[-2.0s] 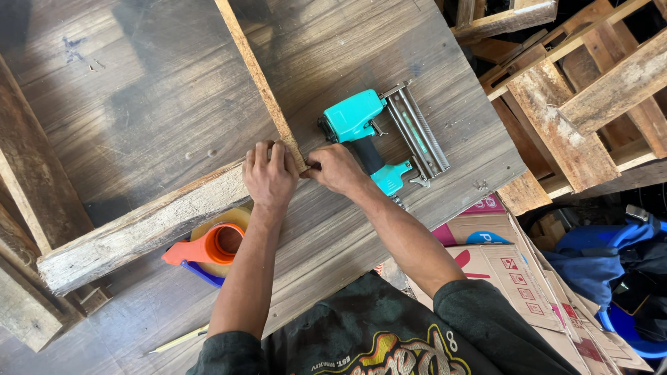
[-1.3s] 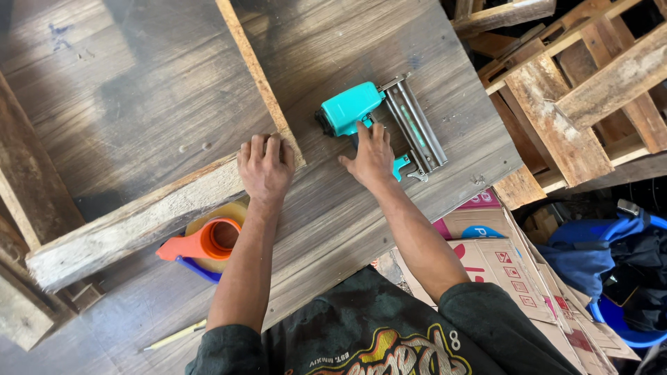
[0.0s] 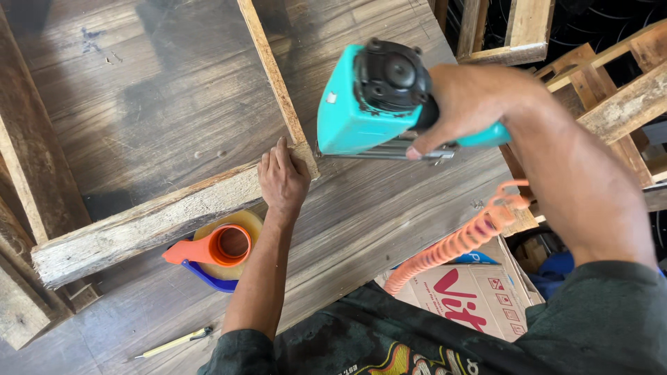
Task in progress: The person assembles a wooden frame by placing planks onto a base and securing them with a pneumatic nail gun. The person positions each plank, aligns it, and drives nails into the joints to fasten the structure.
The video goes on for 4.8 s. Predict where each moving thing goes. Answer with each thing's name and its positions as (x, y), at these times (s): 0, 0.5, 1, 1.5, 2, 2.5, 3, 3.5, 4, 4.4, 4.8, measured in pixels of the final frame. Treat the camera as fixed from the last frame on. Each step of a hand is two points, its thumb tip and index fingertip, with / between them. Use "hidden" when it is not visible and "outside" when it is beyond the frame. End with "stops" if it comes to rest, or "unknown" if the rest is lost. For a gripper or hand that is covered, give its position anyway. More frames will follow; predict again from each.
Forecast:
turquoise pneumatic nail gun: (401, 109) (344, 79) (326, 70) (323, 62) (349, 70) (363, 126) (364, 142) (362, 145) (362, 149) (373, 134) (374, 140)
left hand: (290, 152)/(283, 139) (292, 158)/(284, 135) (291, 158)/(282, 132) (290, 157)/(281, 132) (292, 158)/(285, 136) (294, 162)/(293, 143) (291, 169)/(294, 152) (288, 165)/(293, 153) (284, 163)/(290, 154) (296, 178)/(292, 148) (313, 184)/(294, 146)
right hand: (417, 160)/(388, 102) (364, 102)/(363, 92) (356, 81)/(358, 76) (353, 74)/(360, 65) (377, 89)/(379, 83) (393, 145)/(400, 126) (388, 163)/(385, 145) (389, 165)/(382, 149) (388, 167)/(381, 152) (391, 158)/(391, 142) (385, 158)/(387, 141)

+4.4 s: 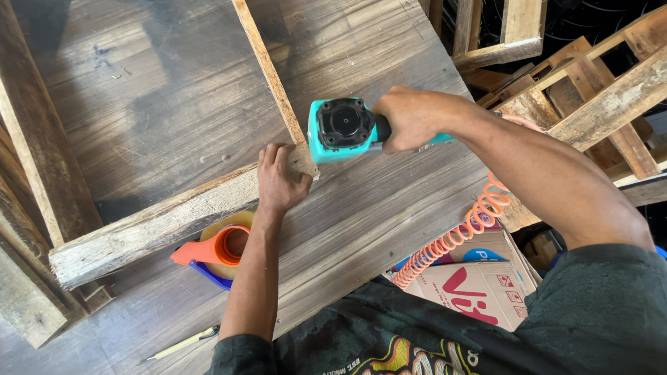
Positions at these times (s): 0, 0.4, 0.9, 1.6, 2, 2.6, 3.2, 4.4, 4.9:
turquoise pneumatic nail gun: (371, 128) (373, 136) (381, 121) (322, 79) (322, 80) (327, 91) (350, 121) (347, 132) (378, 122)
left hand: (300, 177)/(295, 148) (316, 182)/(297, 146) (320, 168)/(296, 138) (307, 131)/(287, 91) (309, 136)/(286, 90) (314, 143)/(290, 100) (334, 170)/(306, 127) (333, 182)/(305, 137) (311, 173)/(286, 134)
right hand: (389, 152)/(390, 136) (385, 154)/(386, 137) (389, 149)/(399, 131) (353, 105)/(358, 96) (355, 100)/(359, 93) (359, 109)/(357, 102) (377, 142)/(374, 126) (374, 148)/(370, 135) (391, 149)/(386, 121)

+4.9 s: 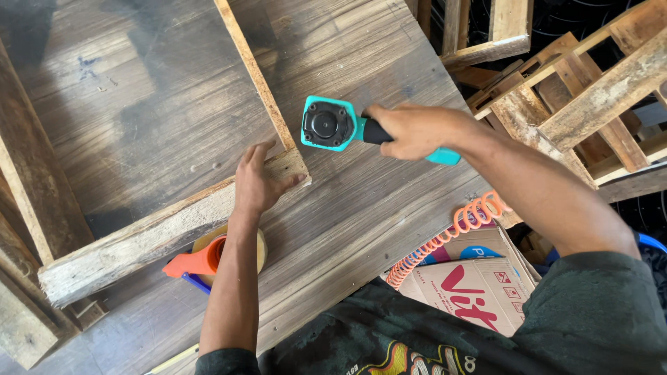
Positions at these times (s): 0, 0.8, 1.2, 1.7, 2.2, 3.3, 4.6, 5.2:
turquoise pneumatic nail gun: (367, 129) (411, 139) (427, 144) (423, 148) stops
rectangular wooden frame: (130, 115) (130, 115) (164, 72) (149, 89) (145, 76) (161, 42) (167, 70) (180, 74)
left hand: (304, 180)/(276, 142) (325, 175)/(296, 137) (343, 157)/(316, 122) (264, 206)/(215, 166) (213, 226)/(168, 193) (223, 167)/(202, 166) (266, 172)/(254, 157) (236, 174)/(214, 162)
right hand: (381, 155)/(376, 126) (390, 159)/(400, 131) (394, 161)/(414, 134) (300, 212)/(300, 184) (245, 196)/(266, 171) (253, 208)/(241, 169) (328, 159)/(312, 149) (301, 158)/(290, 145)

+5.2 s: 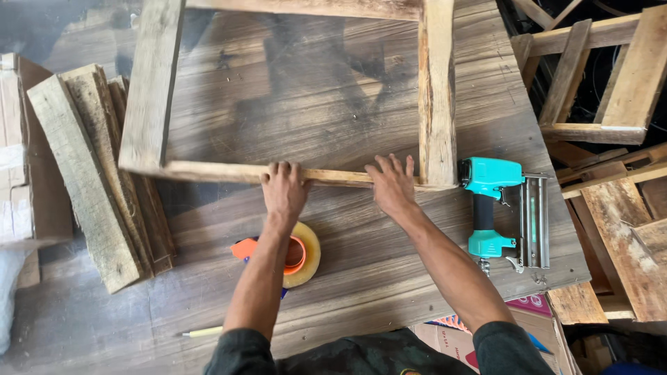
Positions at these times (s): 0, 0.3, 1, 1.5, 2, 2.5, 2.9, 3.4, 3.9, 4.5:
rectangular wooden frame: (297, 89) (285, 104) (279, 115) stops
grey-green wooden plank: (83, 184) (83, 184) (83, 184) (76, 188) (42, 214) (61, 198) (148, 136) (229, 105) stops
tan plank with reddish knot: (109, 167) (109, 167) (109, 167) (109, 167) (76, 196) (126, 181) (223, 139) (327, 96) (339, 85) (341, 92)
left hand: (311, 183)/(297, 168) (319, 199)/(307, 189) (196, 247)/(146, 248) (151, 268)/(100, 263) (101, 297)/(99, 279) (132, 300)/(110, 279) (209, 246)/(174, 229) (266, 195)/(233, 182) (279, 192)/(237, 175) (349, 203)/(329, 158)
right hand: (373, 186)/(367, 171) (382, 185)/(374, 175) (269, 228)/(275, 229) (151, 290)/(161, 257) (69, 302)/(101, 264) (162, 276)/(146, 252) (248, 246)/(240, 201) (344, 185)/(355, 146) (354, 172)/(371, 133) (367, 200)/(360, 161)

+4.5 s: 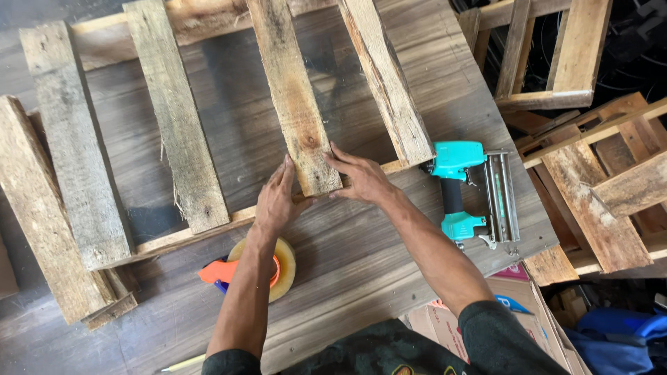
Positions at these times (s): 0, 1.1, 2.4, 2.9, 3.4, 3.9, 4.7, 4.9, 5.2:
grey-green wooden plank: (176, 117) (176, 117) (176, 117) (181, 116) (192, 115) (194, 115) (200, 116) stops
left hand: (318, 201)/(290, 158) (319, 201)/(291, 159) (315, 213)/(285, 164) (230, 233)/(184, 199) (248, 230)/(211, 194) (250, 228)/(212, 187) (249, 225)/(219, 185) stops
right hand: (335, 196)/(322, 157) (333, 197)/(323, 157) (333, 202)/(323, 157) (235, 239)/(223, 199) (245, 224)/(238, 198) (256, 218)/(252, 192) stops

